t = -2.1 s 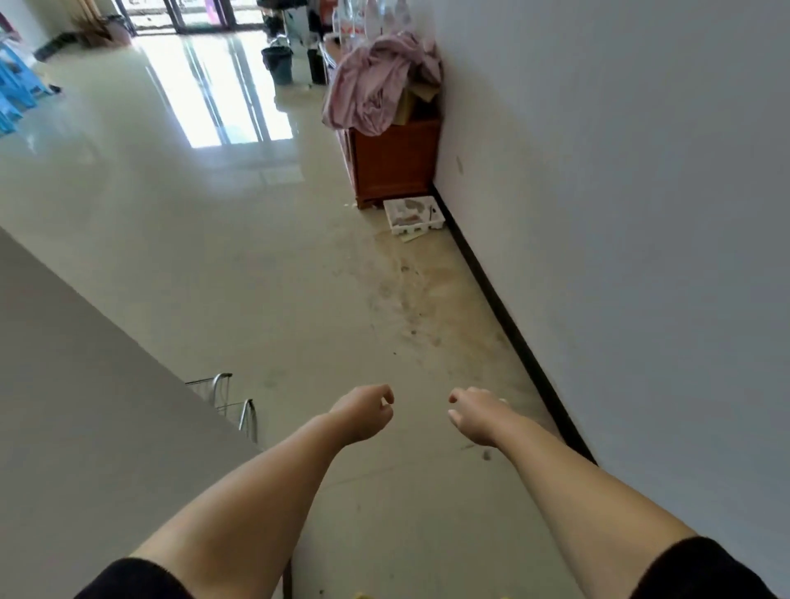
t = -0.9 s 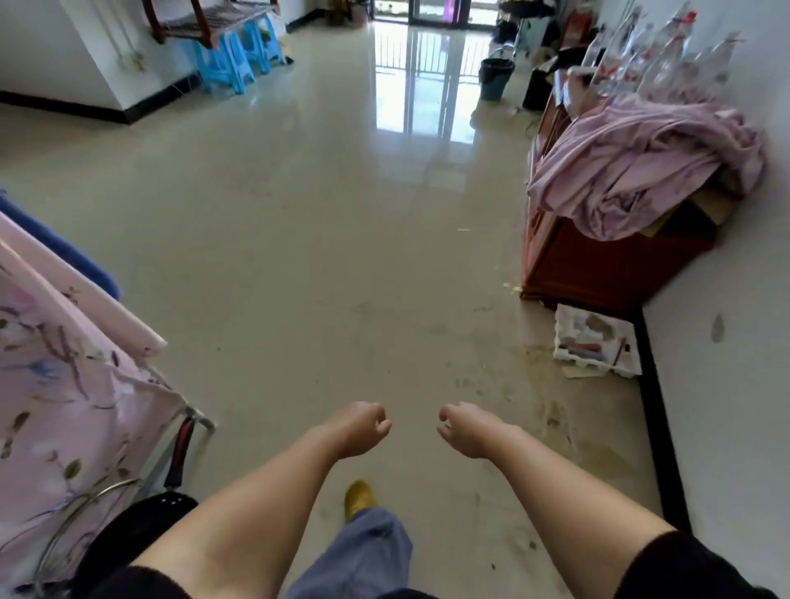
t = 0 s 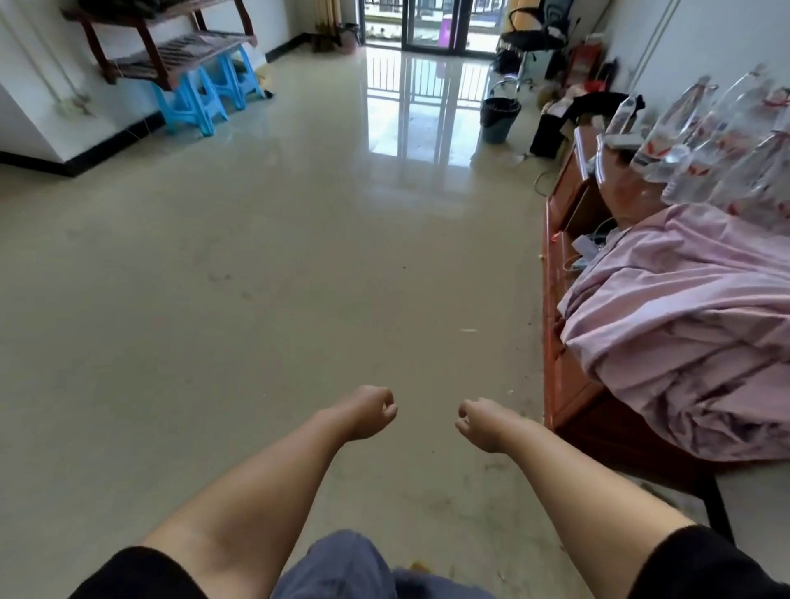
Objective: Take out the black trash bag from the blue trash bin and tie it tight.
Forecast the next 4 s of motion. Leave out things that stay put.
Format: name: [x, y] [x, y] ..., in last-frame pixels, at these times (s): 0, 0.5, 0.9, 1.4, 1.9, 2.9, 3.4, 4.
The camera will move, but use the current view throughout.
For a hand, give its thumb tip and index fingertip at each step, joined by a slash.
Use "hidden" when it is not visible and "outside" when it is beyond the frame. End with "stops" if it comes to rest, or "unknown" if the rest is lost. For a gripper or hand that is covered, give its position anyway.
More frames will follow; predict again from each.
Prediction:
left hand: [392, 404]/[387, 409] [386, 231]/[383, 240] [412, 173]/[408, 182] [445, 122]/[442, 130] [444, 81]/[442, 88] [464, 45]/[461, 52] [481, 48]/[479, 54] [488, 101]/[484, 106]
right hand: [458, 415]/[465, 415] [433, 252]/[439, 261] [450, 183]/[455, 191] [475, 130]/[478, 138] [467, 83]/[468, 91] [484, 51]/[486, 58] [497, 54]/[498, 61] [505, 106]/[508, 112]

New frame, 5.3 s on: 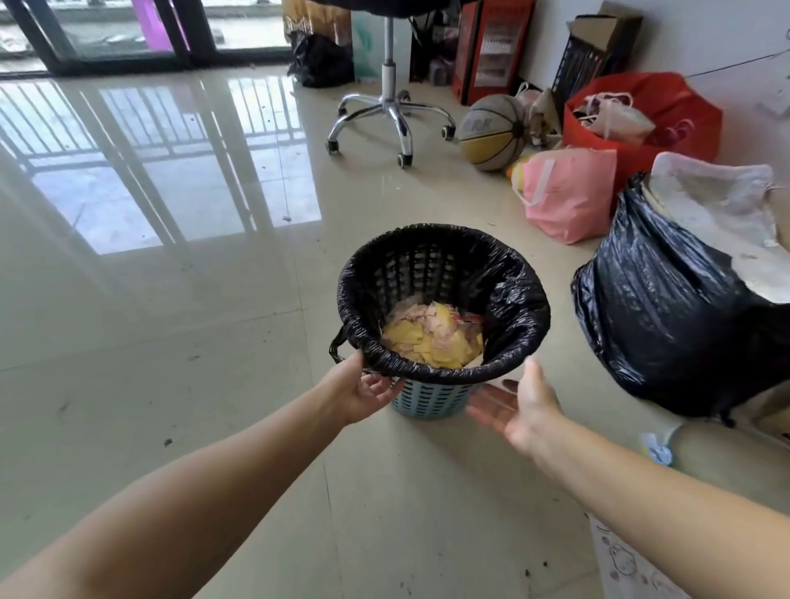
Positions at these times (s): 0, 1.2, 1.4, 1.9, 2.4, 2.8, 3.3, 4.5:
black trash bag: [442, 305] [434, 308] [438, 306] [441, 302] [440, 301] [443, 302] [437, 297] [437, 326]
left hand: [380, 344]/[393, 359] [409, 331]/[418, 335] [423, 328]/[439, 334] [449, 324]/[465, 322] [388, 308]/[402, 315] [349, 263]/[351, 277] [474, 289]/[444, 279] [413, 263]/[428, 268]
right hand: [521, 357]/[488, 376] [503, 352]/[500, 352] [511, 351]/[508, 345] [499, 386]/[499, 406] [544, 334]/[546, 329] [564, 258]/[548, 245] [454, 266]/[439, 253] [453, 314]/[447, 319]

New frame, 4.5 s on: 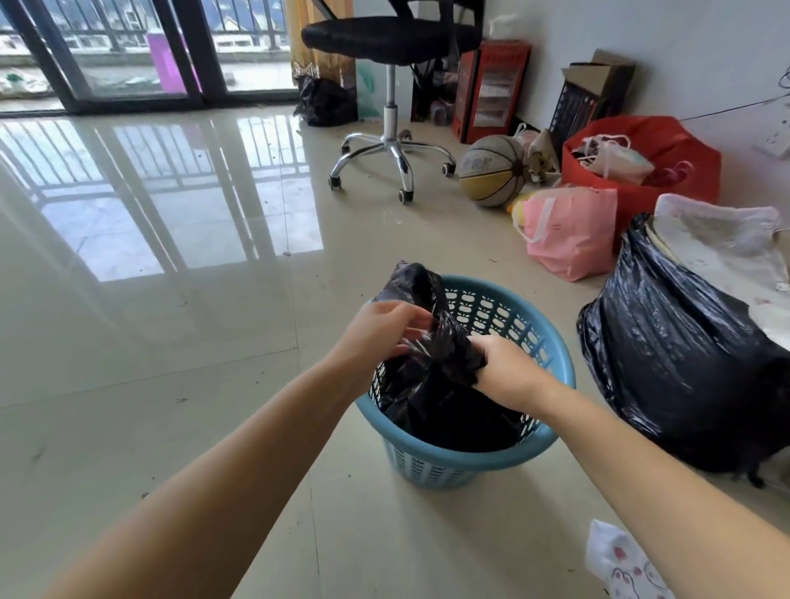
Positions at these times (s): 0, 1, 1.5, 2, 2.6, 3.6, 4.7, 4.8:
black trash bag: [438, 377] [451, 377] [460, 254] [468, 397] [454, 468] [449, 449] [420, 456] [420, 467]
blue mesh trash bin: [457, 389] [457, 389] [360, 341] [327, 314] [326, 306] stops
left hand: [412, 311]/[428, 317] [380, 389]/[361, 389] [331, 362]/[327, 364] [328, 329]/[333, 339] [431, 381]/[426, 381] [409, 269]/[424, 269] [447, 326]/[429, 309] [470, 404]/[466, 346]
right hand: [455, 365]/[448, 373] [458, 317]/[453, 307] [522, 241]/[554, 233] [485, 310]/[490, 312] [436, 390]/[440, 351] [558, 265]/[513, 257] [454, 302]/[436, 343] [460, 294]/[431, 327]

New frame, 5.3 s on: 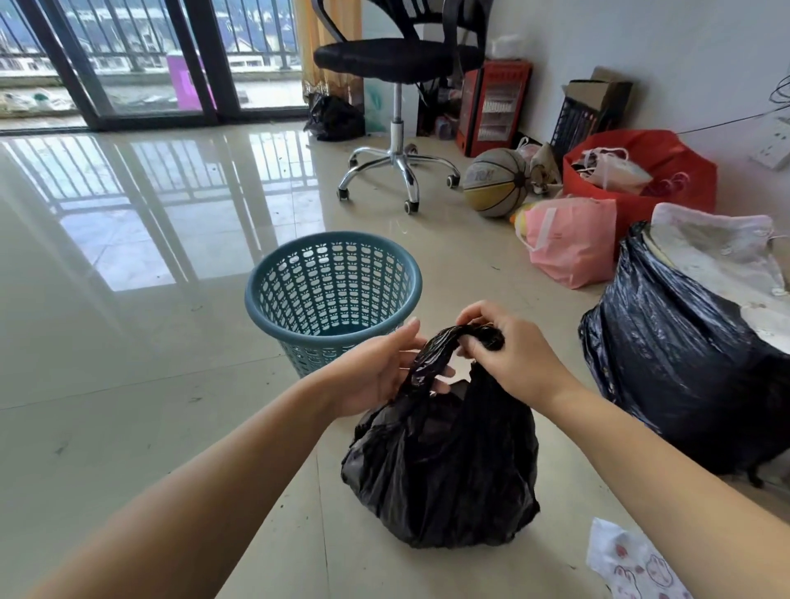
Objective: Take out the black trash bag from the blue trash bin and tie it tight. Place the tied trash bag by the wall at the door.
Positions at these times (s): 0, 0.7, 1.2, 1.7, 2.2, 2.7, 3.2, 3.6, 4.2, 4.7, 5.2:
black trash bag: [442, 457] [437, 466] [425, 470] [417, 469] [428, 508] [440, 506] [495, 366] hidden hidden hidden hidden
left hand: [424, 330]/[448, 358] [344, 401]/[330, 416] [269, 430]/[270, 435] [434, 375]/[435, 351] [442, 384]/[430, 399] [442, 436]/[417, 448] [507, 308]/[458, 322] unknown
right hand: [459, 338]/[456, 328] [515, 381]/[516, 412] [532, 419]/[540, 442] [443, 357]/[427, 356] [441, 387]/[446, 393] [452, 443]/[459, 445] [536, 324]/[556, 332] unknown

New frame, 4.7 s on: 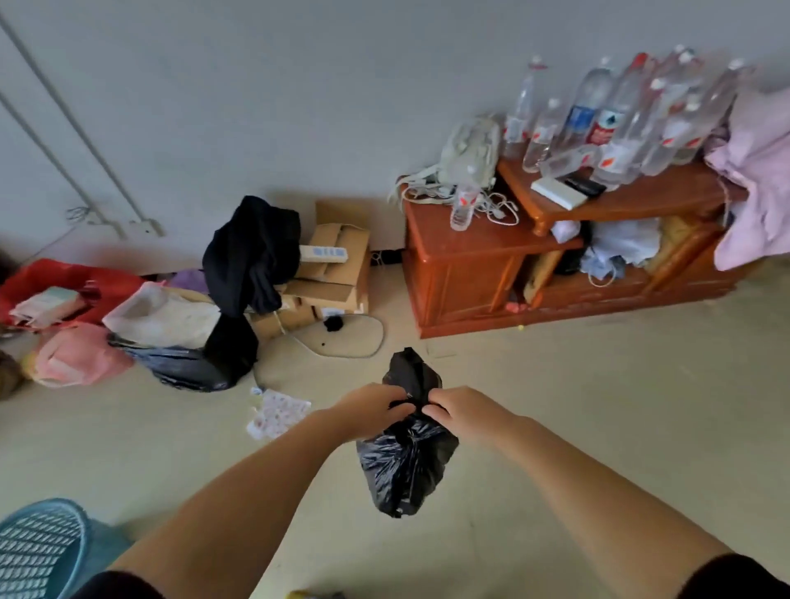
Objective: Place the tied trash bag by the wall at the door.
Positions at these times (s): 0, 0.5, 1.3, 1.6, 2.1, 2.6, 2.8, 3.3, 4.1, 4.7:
black trash bag: [406, 442] [625, 481] [779, 399] outside outside outside outside outside outside outside
left hand: [413, 405]/[399, 413] [756, 408]/[731, 411] outside outside outside outside outside outside outside outside
right hand: [423, 406]/[447, 416] [768, 417]/outside outside outside outside outside outside outside outside outside

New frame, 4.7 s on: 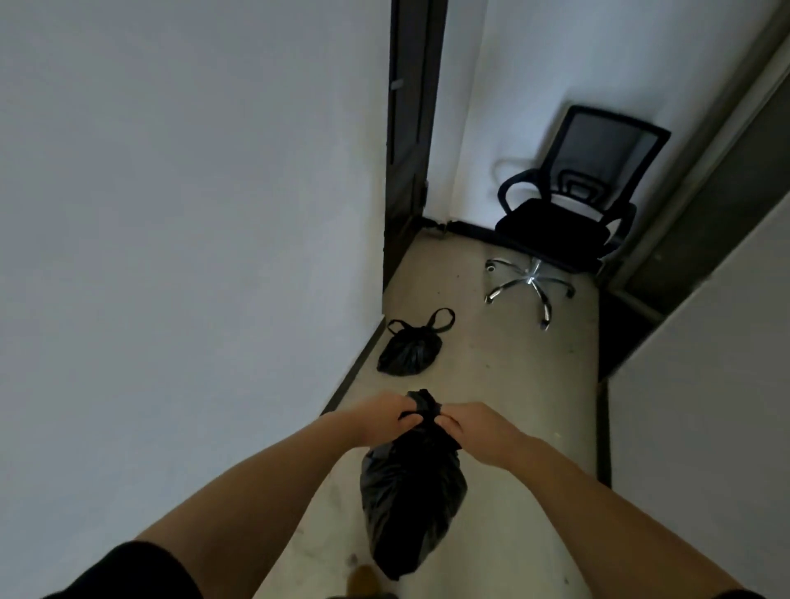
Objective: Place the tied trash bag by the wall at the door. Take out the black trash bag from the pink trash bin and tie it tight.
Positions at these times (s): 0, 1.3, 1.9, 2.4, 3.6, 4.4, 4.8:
black trash bag: [412, 492] [370, 405] [372, 408] [372, 408] [372, 408] hidden hidden
left hand: [417, 414]/[403, 426] [352, 304]/[347, 311] [345, 310]/[341, 313] [359, 251]/[361, 253] [369, 515]/[349, 545] outside unknown
right hand: [438, 414]/[452, 429] [370, 335]/[376, 340] [381, 339]/[379, 335] [385, 262]/[379, 255] [358, 459]/[336, 466] outside unknown

